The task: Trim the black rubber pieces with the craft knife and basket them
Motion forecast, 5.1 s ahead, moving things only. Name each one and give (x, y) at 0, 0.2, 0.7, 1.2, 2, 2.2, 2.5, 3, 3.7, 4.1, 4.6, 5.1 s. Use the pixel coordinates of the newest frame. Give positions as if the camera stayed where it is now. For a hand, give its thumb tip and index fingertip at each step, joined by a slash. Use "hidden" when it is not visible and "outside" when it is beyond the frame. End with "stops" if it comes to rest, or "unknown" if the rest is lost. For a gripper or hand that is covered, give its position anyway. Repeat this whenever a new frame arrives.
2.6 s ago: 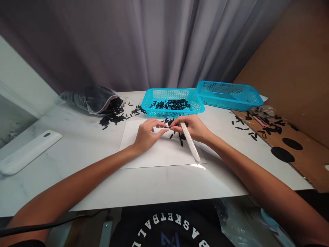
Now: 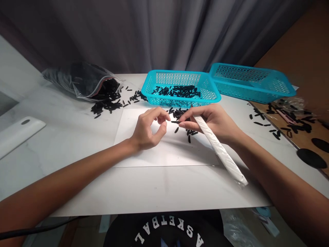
white-handled craft knife: (218, 148) (217, 147) (218, 151) (218, 149) (216, 149) (214, 148) (212, 147) (213, 112) (199, 134) (204, 134) (209, 141) (211, 145)
left hand: (166, 123)/(169, 124) (173, 123)/(170, 126) (169, 127)/(171, 132) (169, 128)/(171, 130) (170, 126)/(172, 128) (169, 127)/(172, 128) (170, 127)/(172, 128) (177, 136)/(182, 133) (173, 121)/(171, 118) (174, 122)/(174, 120) (175, 123)/(174, 121) (175, 123)/(171, 123)
right hand: (178, 125)/(181, 126) (178, 127)/(181, 126) (177, 130)/(179, 128) (178, 130)/(181, 128) (178, 131)/(181, 127) (178, 131)/(181, 127) (177, 132)/(181, 128) (198, 93)/(198, 91) (173, 124)/(173, 126) (177, 123)/(177, 125) (178, 125)/(178, 125) (179, 125)/(179, 127)

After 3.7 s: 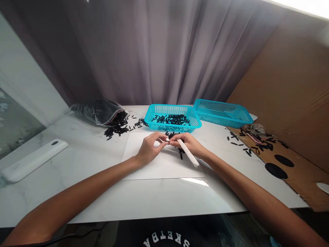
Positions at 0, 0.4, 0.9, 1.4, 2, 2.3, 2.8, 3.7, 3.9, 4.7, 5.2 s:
white-handled craft knife: (187, 152) (190, 152) (194, 156) (195, 159) (198, 158) (198, 158) (197, 158) (194, 157) (194, 157) (186, 156) (188, 156)
left hand: (168, 142)/(167, 139) (169, 143)/(169, 141) (170, 143)/(169, 142) (170, 143)/(166, 143) (170, 143)/(167, 143) (170, 143)/(167, 143) (169, 143)/(166, 145) (169, 144)/(167, 146) (169, 144)/(168, 147) (166, 142)/(167, 141) (169, 144)/(168, 140)

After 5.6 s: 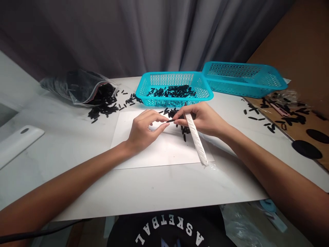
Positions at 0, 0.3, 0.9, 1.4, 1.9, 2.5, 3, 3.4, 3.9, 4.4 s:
white-handled craft knife: (195, 138) (196, 138) (197, 139) (202, 136) (206, 133) (206, 101) (209, 102) (196, 111) (196, 115) (205, 121)
small black rubber piece: (171, 121) (171, 121) (171, 121) (171, 121) (170, 121) (187, 91) hidden hidden hidden hidden
small black rubber piece: hidden hidden hidden hidden hidden hidden hidden (170, 126) (167, 121) (166, 116)
left hand: (169, 123)/(167, 122) (169, 123)/(168, 122) (169, 123)/(168, 122) (167, 120)/(166, 123) (166, 119)/(165, 124) (162, 121)/(167, 120) (172, 130)/(175, 119) (169, 127)/(173, 126) (165, 120)/(165, 120) (167, 120)/(164, 117)
right hand: (174, 122)/(173, 122) (174, 122)/(174, 122) (174, 122)/(174, 122) (173, 121)/(174, 124) (173, 120)/(176, 124) (185, 94)/(185, 101) (177, 98)/(173, 106) (169, 108)/(168, 119) (166, 113)/(165, 120) (168, 114)/(170, 119)

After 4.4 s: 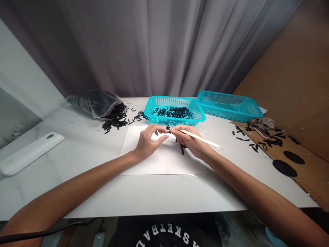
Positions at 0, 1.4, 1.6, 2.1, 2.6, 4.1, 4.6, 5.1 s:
white-handled craft knife: (198, 138) (203, 140) (203, 140) (202, 141) (201, 143) (183, 141) (184, 134) (178, 135)
left hand: (169, 135)/(166, 133) (168, 133)/(166, 133) (168, 133)/(167, 132) (167, 134)/(167, 133) (166, 134)/(165, 135) (167, 143)/(165, 136) (167, 142)/(168, 138) (161, 138)/(164, 138)
right hand: (170, 130)/(172, 135) (170, 132)/(172, 134) (171, 133)/(172, 133) (170, 134)/(173, 134) (169, 136)/(173, 135) (165, 136)/(165, 131) (167, 142)/(161, 128) (164, 142)/(160, 136)

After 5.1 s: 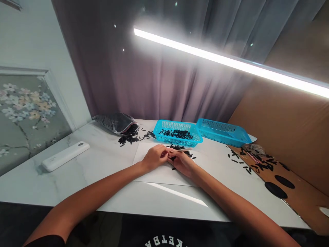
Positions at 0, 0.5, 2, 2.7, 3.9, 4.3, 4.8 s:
white-handled craft knife: (181, 151) (186, 153) (189, 152) (191, 151) (191, 151) (196, 149) (196, 147)
right hand: (169, 156)/(166, 151) (170, 151)/(169, 150) (172, 149)/(173, 153) (172, 148)/(174, 153) (172, 148)/(174, 153) (173, 150)/(175, 154) (172, 151)/(174, 156)

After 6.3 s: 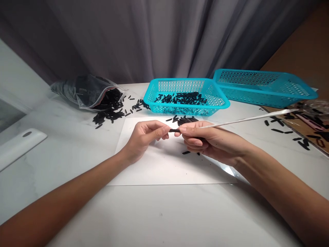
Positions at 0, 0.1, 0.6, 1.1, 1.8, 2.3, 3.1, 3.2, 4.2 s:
white-handled craft knife: (238, 121) (239, 121) (244, 121) (239, 119) (230, 143) (228, 140) (233, 143) stops
small black rubber piece: (186, 152) (186, 152) (186, 152) (183, 152) (177, 137) (176, 135) stops
left hand: (172, 128)/(170, 134) (171, 127)/(170, 134) (170, 125)/(171, 130) (182, 155)/(186, 152) (171, 135)/(176, 136) (173, 136)/(176, 134) stops
right hand: (178, 130)/(181, 138) (178, 129)/(180, 138) (181, 118)/(181, 128) (190, 103)/(188, 112) (177, 137)/(181, 140) (177, 137)/(180, 138) (179, 135)/(181, 136) stops

